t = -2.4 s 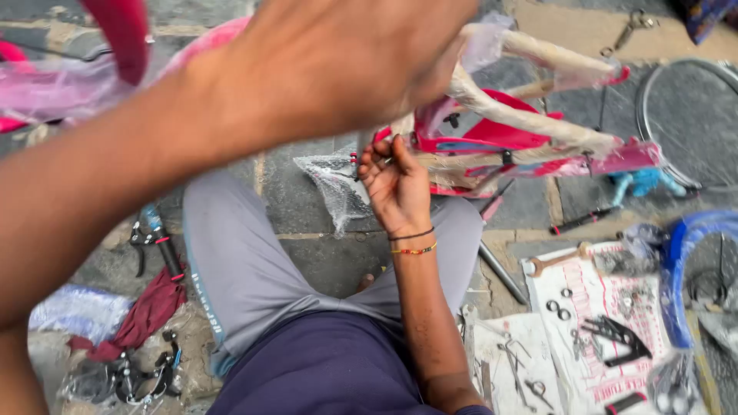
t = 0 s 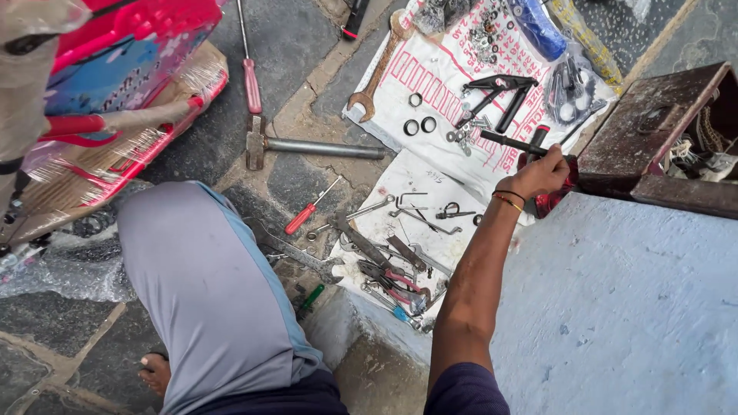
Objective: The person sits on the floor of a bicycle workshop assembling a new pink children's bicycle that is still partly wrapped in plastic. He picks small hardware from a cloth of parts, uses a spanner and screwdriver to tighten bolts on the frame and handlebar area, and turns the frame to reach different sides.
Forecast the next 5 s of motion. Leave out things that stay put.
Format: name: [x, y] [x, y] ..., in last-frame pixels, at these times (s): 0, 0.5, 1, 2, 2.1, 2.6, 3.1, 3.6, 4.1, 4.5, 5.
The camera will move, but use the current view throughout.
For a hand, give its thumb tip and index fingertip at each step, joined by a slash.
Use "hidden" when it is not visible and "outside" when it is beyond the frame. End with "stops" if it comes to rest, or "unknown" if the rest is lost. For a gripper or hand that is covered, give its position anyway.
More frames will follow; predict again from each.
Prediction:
black bottom bracket axle: [513, 143] [499, 219] [474, 211] outside outside outside [122, 398] [118, 411] outside outside outside
round bearing cup with red grease: [477, 219] [477, 219] [465, 205] outside outside outside [35, 404] [36, 405] [29, 414] outside outside
right hand: [549, 146]/[540, 150] [486, 214]/[499, 213] [454, 209]/[470, 201] outside outside outside [122, 406]/[106, 372] outside/[99, 382] outside outside outside

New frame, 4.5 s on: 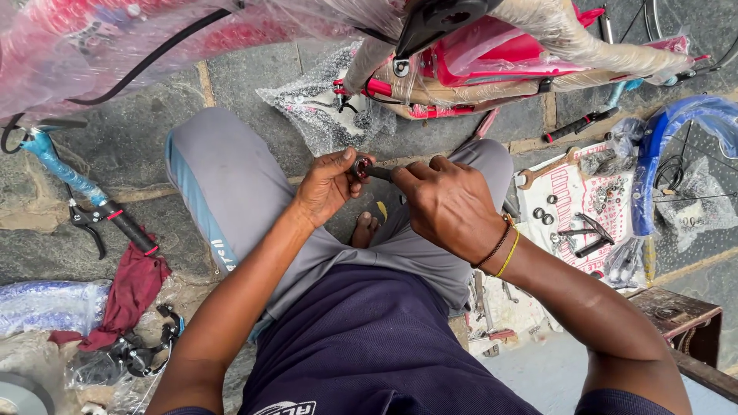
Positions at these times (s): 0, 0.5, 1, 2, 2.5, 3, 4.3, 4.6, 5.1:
pink bicycle frame in plastic wrap: [409, 21] [409, 21] [409, 21] [409, 21] [382, 84] [412, 101] [383, 130] [398, 133] [382, 155]
black bottom bracket axle: [383, 174] [379, 179] [395, 183] [698, 90] outside outside outside outside outside
round bearing cup with red grease: [362, 168] [368, 177] [392, 183] [715, 95] outside outside outside outside outside
left hand: [348, 150]/[370, 162] [354, 158]/[371, 166] [390, 207]/[383, 115] [568, 136]/[553, 43] outside outside outside outside outside
right hand: [417, 199]/[401, 179] [397, 194]/[395, 173] [414, 190]/[412, 200] outside outside outside outside outside outside

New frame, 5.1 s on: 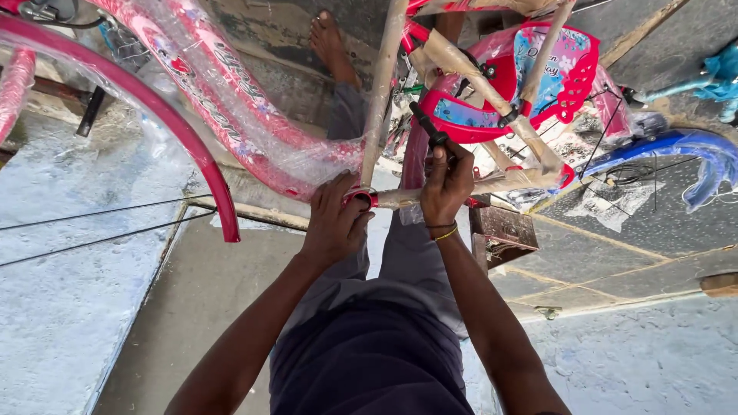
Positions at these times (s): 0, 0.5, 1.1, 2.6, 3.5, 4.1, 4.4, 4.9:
black bottom bracket axle: [432, 130] [416, 170] [393, 189] hidden [349, 173] [335, 177] stops
round bearing cup with red grease: [439, 141] [430, 173] [399, 191] hidden [346, 177] [331, 182] stops
left hand: [371, 220]/[364, 207] [297, 153]/[279, 133] [300, 151]/[281, 123] [306, 141]/[289, 112] [286, 91]/[259, 85] [270, 84]/[245, 83] [272, 86]/[249, 84] [267, 82]/[240, 76]
right hand: [438, 151]/[445, 144] [449, 169]/[454, 164] [398, 201]/[407, 190] [370, 206]/[362, 193] [351, 194]/[347, 169] [338, 201]/[329, 173] [324, 184]/[342, 172] [331, 198]/[326, 172]

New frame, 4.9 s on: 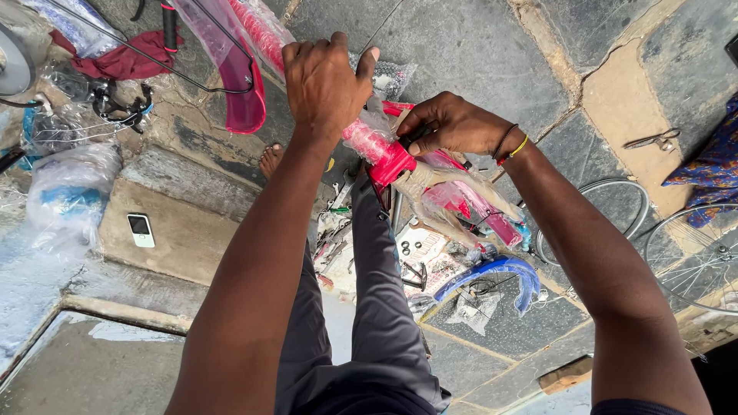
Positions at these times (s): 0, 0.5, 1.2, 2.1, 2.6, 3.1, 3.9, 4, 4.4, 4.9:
pink bicycle frame in plastic wrap: [381, 152] [377, 153] [380, 150] [374, 152] [370, 149] [359, 144] outside stops
flat grey steel spanner: hidden hidden hidden hidden hidden hidden [339, 199] [339, 199] [339, 199] [341, 222]
left hand: [375, 50]/[339, 49] [373, 49]/[338, 53] [376, 43]/[340, 40] [377, 45]/[340, 49] [382, 31]/[349, 42] [391, 22]/[357, 31] [366, 152]/[350, 122] [356, 200]/[353, 181] [329, 239]/[329, 229] [331, 229]/[324, 222]
right hand: [409, 153]/[398, 136] [403, 151]/[397, 135] [416, 156]/[401, 134] [394, 135]/[413, 143] [413, 131]/[437, 139] [415, 126]/[413, 118] [352, 288]/[346, 286] [328, 272]/[325, 272] [332, 211]/[339, 207] [340, 221]/[352, 219]

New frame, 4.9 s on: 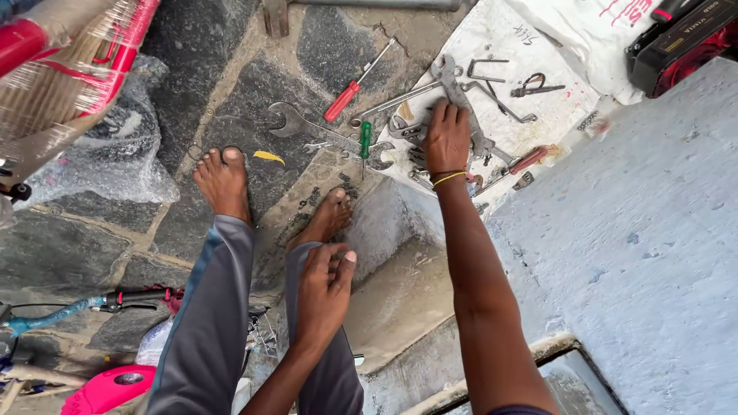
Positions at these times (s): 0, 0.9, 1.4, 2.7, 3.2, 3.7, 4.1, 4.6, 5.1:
pink bicycle frame in plastic wrap: [58, 75] [58, 75] [58, 75] [58, 75] [58, 75] [58, 75] [58, 75] [112, 286] outside
long metal pliers: [413, 134] [401, 132] [412, 167] hidden hidden outside outside outside outside
flat grey steel spanner: [461, 106] [445, 92] stops
left hand: [352, 253]/[344, 246] [350, 243]/[346, 242] [343, 245]/[339, 242] outside outside outside outside outside outside
right hand: [433, 131]/[443, 100] [402, 145]/[409, 133] [429, 166]/[450, 154] unknown

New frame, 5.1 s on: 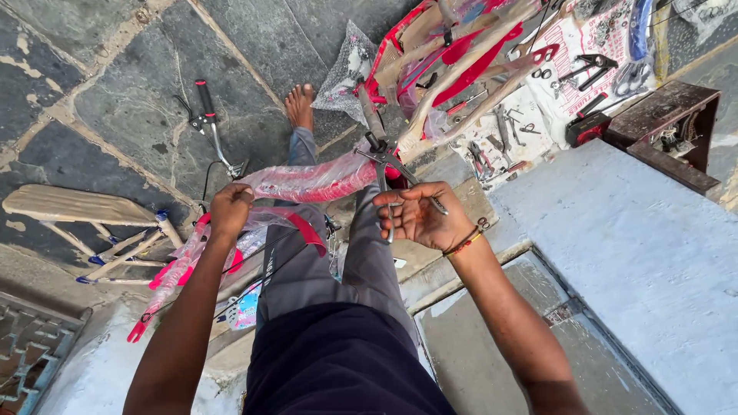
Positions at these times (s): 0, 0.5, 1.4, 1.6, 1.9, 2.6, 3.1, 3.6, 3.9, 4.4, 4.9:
pink bicycle frame in plastic wrap: [367, 171] [372, 178] [372, 178] [372, 178] [372, 178] [388, 168] [386, 160] [378, 156] [373, 162] [372, 169] [368, 173]
round bearing cup with red grease: [379, 148] [379, 148] [386, 160] [388, 162] [388, 158] [389, 150] [386, 144] [380, 139] [379, 144] [380, 148] [378, 153]
long metal pliers: [394, 182] [375, 186] [391, 182] [360, 200] [397, 183] [360, 192] [362, 189] [361, 182] [360, 185] [358, 189] [355, 193]
left hand: [249, 193]/[252, 189] [353, 139]/[352, 137] [370, 157]/[376, 136] [367, 159]/[366, 144] [373, 154]/[371, 149] [246, 202]/[238, 204] [221, 208]/[221, 211] [226, 204]/[223, 206] [226, 210]/[224, 212] [235, 206]/[233, 208] [238, 208]/[235, 210]
right hand: [398, 189]/[371, 201] [375, 207]/[352, 205] [398, 185]/[371, 202] [338, 229]/[334, 219] [405, 179]/[377, 200] [334, 212]/[329, 199] [343, 200]/[326, 194] [350, 192]/[330, 191] [344, 204]/[338, 197] [338, 206]/[328, 199] [331, 211]/[326, 204]

